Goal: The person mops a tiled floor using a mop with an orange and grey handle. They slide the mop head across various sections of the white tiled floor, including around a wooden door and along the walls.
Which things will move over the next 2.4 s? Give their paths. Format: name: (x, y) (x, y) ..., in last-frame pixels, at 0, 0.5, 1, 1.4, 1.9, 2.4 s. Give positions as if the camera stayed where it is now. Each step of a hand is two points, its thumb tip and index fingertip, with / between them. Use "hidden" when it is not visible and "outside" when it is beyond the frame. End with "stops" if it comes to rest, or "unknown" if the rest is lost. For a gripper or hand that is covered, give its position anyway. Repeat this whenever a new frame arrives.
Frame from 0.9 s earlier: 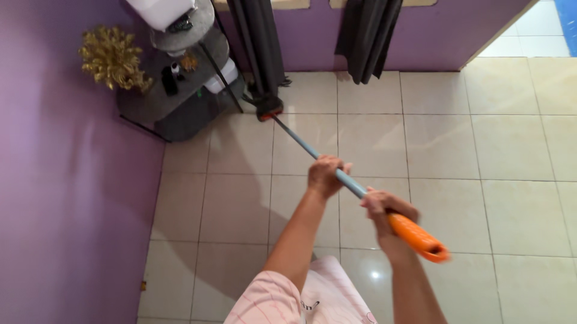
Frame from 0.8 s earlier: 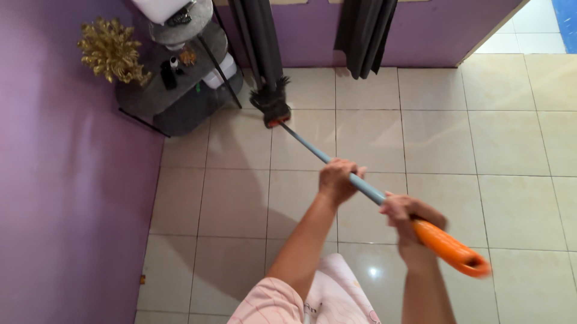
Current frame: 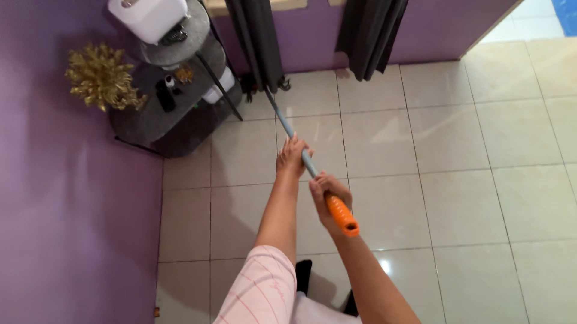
mop with orange and grey handle: (290, 133) (338, 165) (331, 128) (367, 167) (359, 135) (380, 216)
left hand: (312, 153)/(305, 148) (379, 191)/(365, 192) (352, 151)/(344, 146) (403, 196)/(388, 198) (372, 166)/(368, 156) (419, 234)/(400, 239)
right hand: (312, 181)/(318, 193) (404, 226)/(403, 250) (345, 184)/(348, 197) (432, 240)/(428, 263) (371, 192)/(373, 205) (475, 310)/outside

